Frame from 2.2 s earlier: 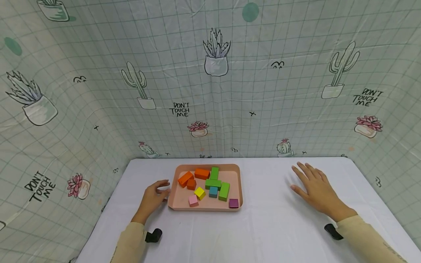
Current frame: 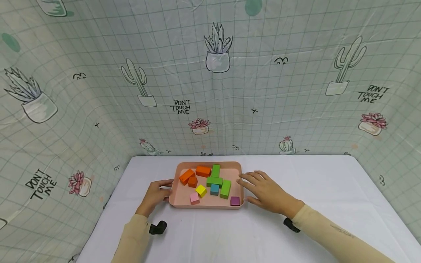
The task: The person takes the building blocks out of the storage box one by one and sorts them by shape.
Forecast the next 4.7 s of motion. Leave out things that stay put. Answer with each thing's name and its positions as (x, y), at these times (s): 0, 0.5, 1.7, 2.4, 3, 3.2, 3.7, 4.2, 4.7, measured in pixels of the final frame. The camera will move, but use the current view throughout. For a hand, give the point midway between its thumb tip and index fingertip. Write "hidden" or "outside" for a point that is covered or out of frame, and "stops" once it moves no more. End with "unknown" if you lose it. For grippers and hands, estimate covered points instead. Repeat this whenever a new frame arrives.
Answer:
purple cube block: (235, 201) (235, 201) (235, 201) (233, 202) (237, 193) (245, 189) (272, 181) (284, 177) (285, 173)
right hand: (242, 189) (236, 191) (232, 198) (231, 201) (238, 190) (247, 187) (274, 180) (286, 176) (286, 172)

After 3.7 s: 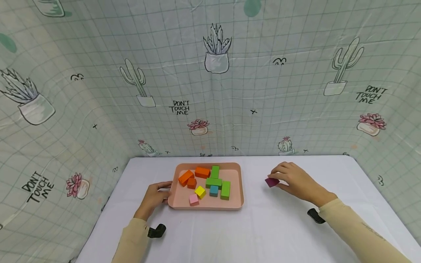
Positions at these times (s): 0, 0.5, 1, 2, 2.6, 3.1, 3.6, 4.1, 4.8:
purple cube block: (272, 182) (284, 177) (285, 174) (284, 170) stops
right hand: (273, 180) (285, 176) (285, 173) (284, 169) (283, 168) (262, 165) (235, 178) (223, 185) (214, 190)

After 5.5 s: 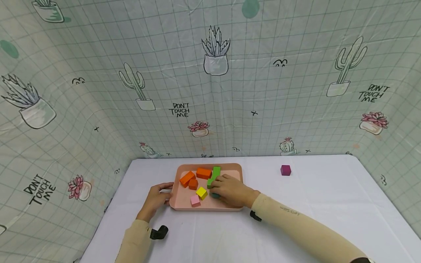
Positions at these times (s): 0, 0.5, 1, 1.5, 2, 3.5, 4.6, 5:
teal cube block: (215, 195) (217, 196) (222, 189) (238, 179) (260, 172) (303, 168) (297, 171) (297, 171)
right hand: (215, 194) (217, 196) (222, 189) (239, 179) (261, 172) (302, 168) (295, 170) (294, 170)

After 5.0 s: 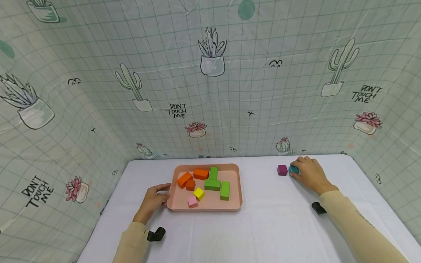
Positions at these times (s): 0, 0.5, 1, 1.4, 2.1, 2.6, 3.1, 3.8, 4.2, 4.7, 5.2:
right hand: (291, 169) (290, 165) (275, 164) (263, 168) (244, 181) (229, 186) (217, 188) (204, 190) (201, 190) stops

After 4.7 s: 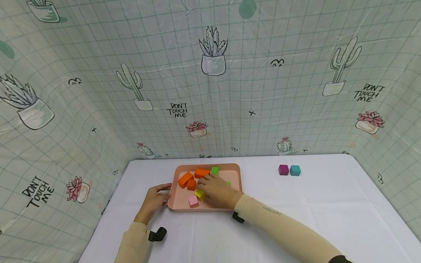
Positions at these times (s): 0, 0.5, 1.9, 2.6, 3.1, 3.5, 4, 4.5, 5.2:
yellow cube block: (199, 194) (200, 195) (225, 180) (261, 172) (284, 170) (299, 167) (308, 169) (306, 171) (306, 171)
right hand: (201, 193) (202, 193) (227, 180) (263, 171) (285, 170) (301, 167) (310, 169) (307, 171) (307, 170)

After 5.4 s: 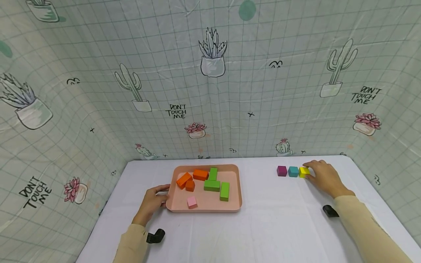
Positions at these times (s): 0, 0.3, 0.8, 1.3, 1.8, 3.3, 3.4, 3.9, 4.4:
right hand: (304, 170) (301, 168) (285, 165) (264, 175) (240, 184) (202, 200) (201, 200) (195, 203) (192, 205)

